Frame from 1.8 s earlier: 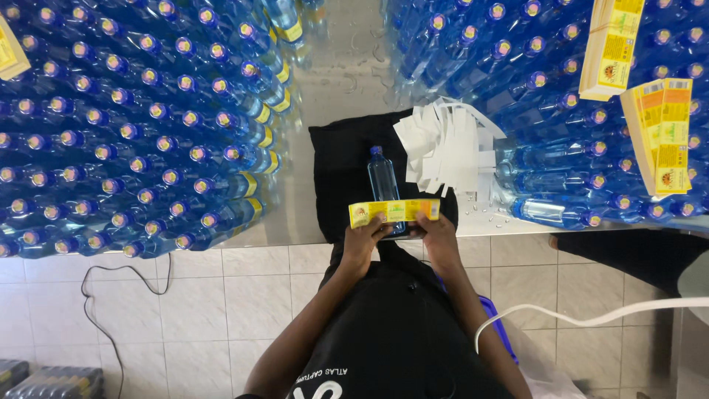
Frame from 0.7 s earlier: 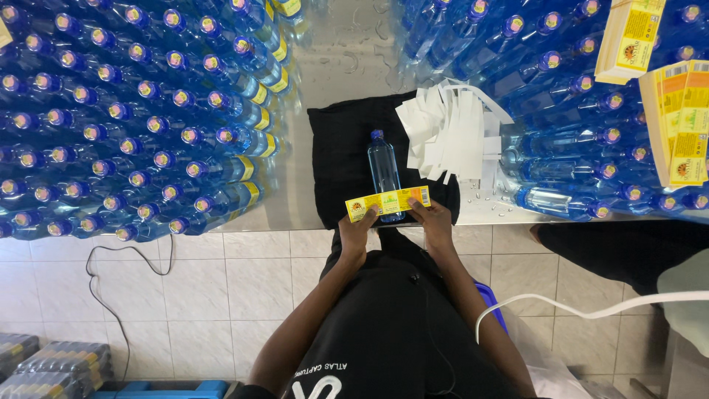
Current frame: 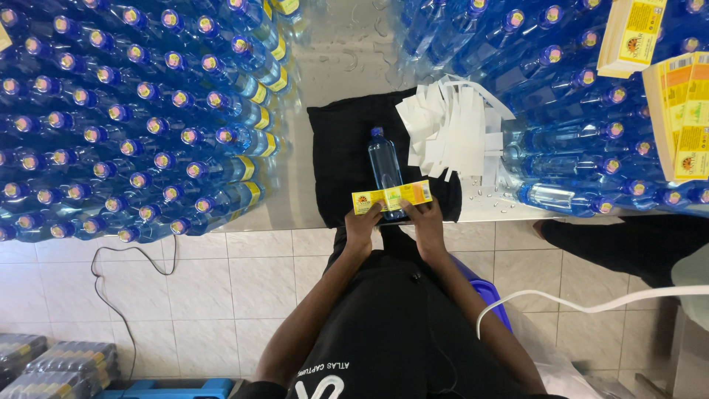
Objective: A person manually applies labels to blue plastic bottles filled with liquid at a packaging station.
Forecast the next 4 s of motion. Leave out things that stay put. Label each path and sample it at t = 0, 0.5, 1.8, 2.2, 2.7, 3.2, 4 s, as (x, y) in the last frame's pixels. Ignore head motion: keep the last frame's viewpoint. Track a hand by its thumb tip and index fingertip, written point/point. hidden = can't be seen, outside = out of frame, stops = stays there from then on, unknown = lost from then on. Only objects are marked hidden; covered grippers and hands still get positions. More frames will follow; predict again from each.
blue plastic bottle: (385, 171) (377, 170) (451, 142) (386, 173) (346, 171) (332, 98) hidden
yellow label: (391, 197) (400, 201) (397, 165) (382, 175) (367, 186) (325, 123) hidden
left hand: (387, 203)/(376, 204) (338, 200)/(348, 177) (413, 220)/(399, 182) (390, 204)/(383, 160) (375, 190)/(352, 148) (325, 174)/(290, 138) (344, 164)/(350, 180)
right hand: (400, 202)/(418, 192) (402, 220)/(419, 189) (407, 173)/(416, 134) (355, 202)/(389, 145) (329, 204)/(346, 158) (319, 116)/(338, 91) (598, 81)/(603, 63)

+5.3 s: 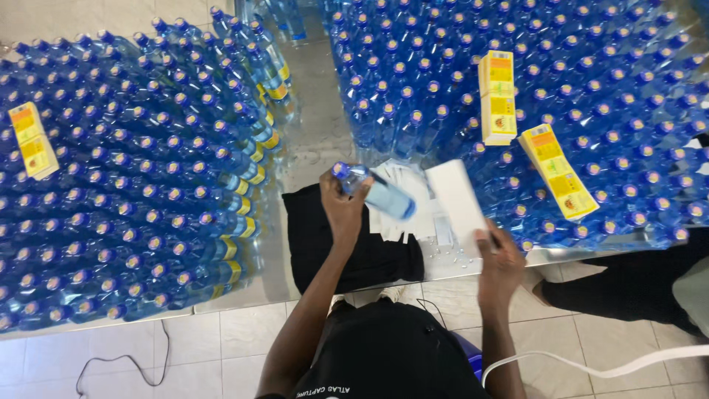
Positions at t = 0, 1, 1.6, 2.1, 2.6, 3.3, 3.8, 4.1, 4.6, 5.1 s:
blue plastic bottle: (378, 193) (356, 244) stops
yellow label: (459, 206) (365, 233) (346, 236) (352, 234) (339, 242) (371, 243) (407, 265) (466, 243) (409, 220) (347, 248)
white label backing strip: (459, 206) (365, 233) (346, 236) (352, 234) (339, 242) (370, 241) (402, 236) (404, 198) hidden hidden
left hand: (375, 183)/(344, 170) (339, 223)/(341, 218) (341, 233)/(343, 227) (347, 236)/(350, 228) (324, 223)/(322, 207) (362, 251)/(366, 230) (388, 217)/(391, 233) (378, 172)/(380, 189) (377, 208)/(391, 220) (337, 246)/(339, 247)
right hand: (477, 233)/(484, 226) (369, 248)/(377, 231) (341, 241)/(346, 223) (360, 231)/(360, 224) (387, 240)/(385, 235) (379, 241)/(379, 238) (421, 246)/(418, 240) (502, 273)/(501, 268) (411, 250)/(404, 241) (400, 248)/(397, 235)

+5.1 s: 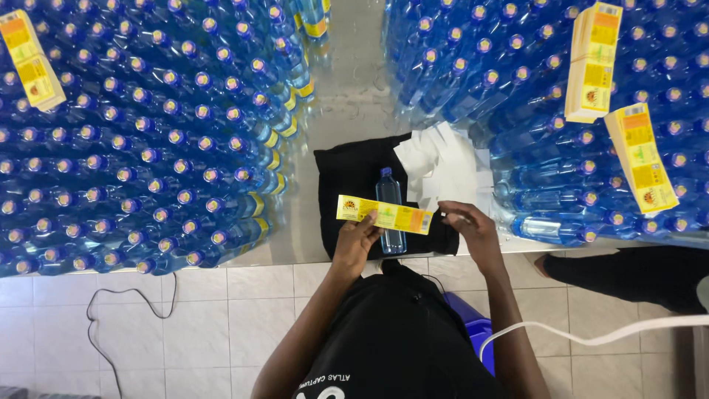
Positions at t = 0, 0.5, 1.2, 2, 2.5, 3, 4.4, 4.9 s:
blue plastic bottle: (390, 211) (390, 211) (390, 211) (390, 211) (390, 204) (385, 193) (495, 212) (358, 163)
yellow label: (384, 215) (393, 233) (391, 233) (393, 230) (398, 229) (411, 212) (461, 237) (347, 175)
left hand: (376, 213)/(374, 212) (383, 233)/(378, 239) (384, 233)/(378, 244) (375, 226)/(362, 221) (403, 206)/(380, 199) (393, 186)/(372, 180) (479, 249)/(460, 206) (363, 214)/(325, 184)
right hand: (445, 221)/(442, 207) (412, 232)/(414, 231) (410, 233)/(412, 234) (400, 248)/(404, 230) (403, 232)/(416, 221) (413, 234)/(442, 213) (459, 251)/(466, 192) (347, 180)/(363, 149)

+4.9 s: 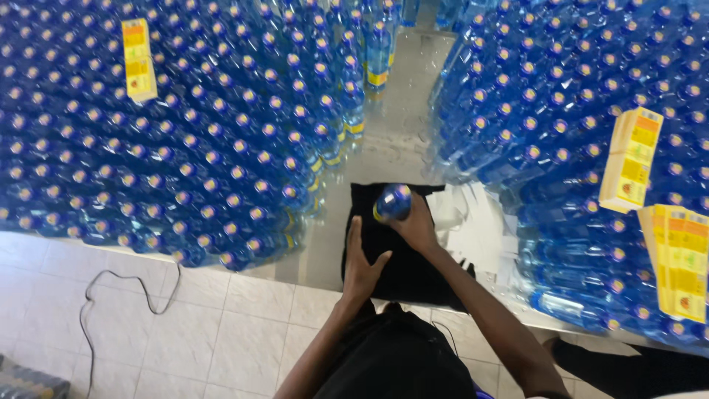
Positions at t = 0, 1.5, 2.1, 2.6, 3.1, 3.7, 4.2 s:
blue plastic bottle: hidden (447, 131) (405, 244) (420, 243) stops
yellow label: hidden (667, 257) (552, 247) (447, 248) (432, 239) (436, 254) (446, 258)
white label backing strip: hidden hidden (552, 247) (447, 248) (432, 239) (436, 254) (446, 258)
left hand: (389, 253)/(359, 217) (444, 145)/(422, 117) (416, 233)/(396, 220) (423, 225)/(425, 218) (425, 243)/(424, 244) (431, 249)/(431, 242) (437, 254)/(439, 249)
right hand: (379, 217)/(400, 191) (654, 291)/(662, 284) (567, 284)/(575, 276) (459, 271)/(462, 259) (428, 253)/(446, 235) (432, 263)/(440, 245) (442, 266)/(451, 250)

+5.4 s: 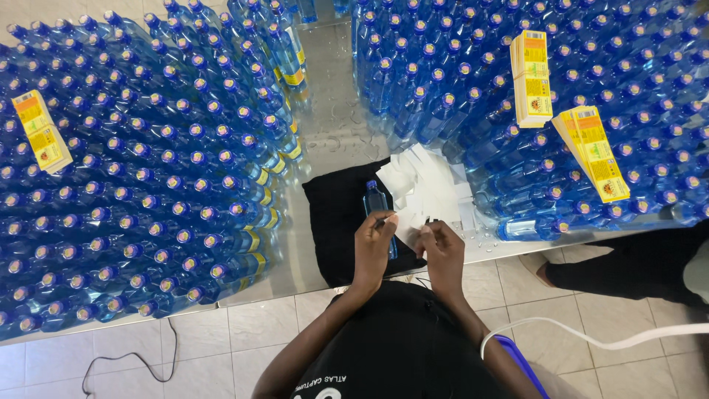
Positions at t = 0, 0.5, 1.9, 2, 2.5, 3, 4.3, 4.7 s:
yellow label: (408, 231) (416, 235) (427, 234) (427, 235) (432, 236) (517, 243) (386, 243) (383, 246)
white label backing strip: (408, 231) (417, 235) (418, 229) (418, 228) (423, 225) (426, 187) (459, 173) (459, 173)
left hand: (392, 222)/(396, 217) (413, 223)/(417, 210) (412, 218)/(421, 219) (411, 217)/(421, 217) (417, 211)/(423, 215) (398, 155)/(398, 155) (374, 243)/(374, 250) (374, 248)/(370, 257)
right hand: (425, 228)/(416, 238) (426, 234)/(424, 228) (425, 229)/(423, 225) (424, 229)/(422, 225) (431, 227)/(430, 221) (558, 254)/(561, 249) (403, 245)/(401, 247) (395, 247)/(400, 248)

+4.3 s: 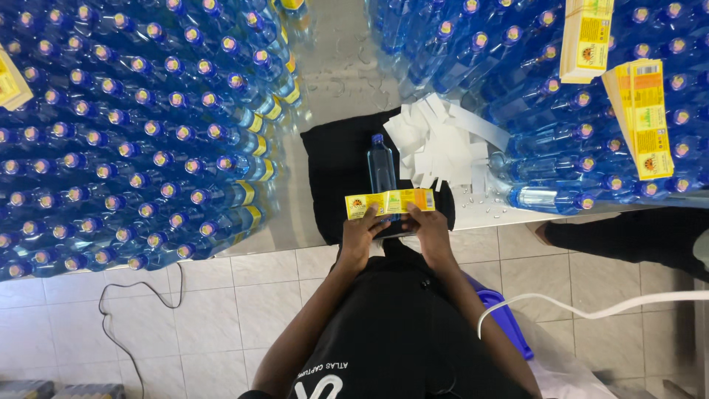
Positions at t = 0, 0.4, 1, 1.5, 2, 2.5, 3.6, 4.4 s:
blue plastic bottle: (382, 180) (382, 180) (382, 180) (382, 180) (385, 180) (377, 192) (443, 167) (379, 199)
yellow label: (390, 203) (386, 204) (385, 206) (386, 205) (395, 204) (404, 204) (408, 196) (355, 212)
left hand: (377, 203)/(377, 209) (377, 207)/(372, 215) (375, 209)/(371, 215) (378, 209)/(373, 218) (372, 190)/(364, 194) (387, 185)/(375, 184) (400, 218)/(393, 193) (372, 221)/(352, 193)
right hand: (408, 205)/(406, 206) (399, 206)/(404, 207) (400, 207)/(403, 207) (398, 208)/(401, 208) (388, 215)/(416, 202) (410, 223)/(440, 197) (413, 199)/(424, 171) (359, 225)/(364, 197)

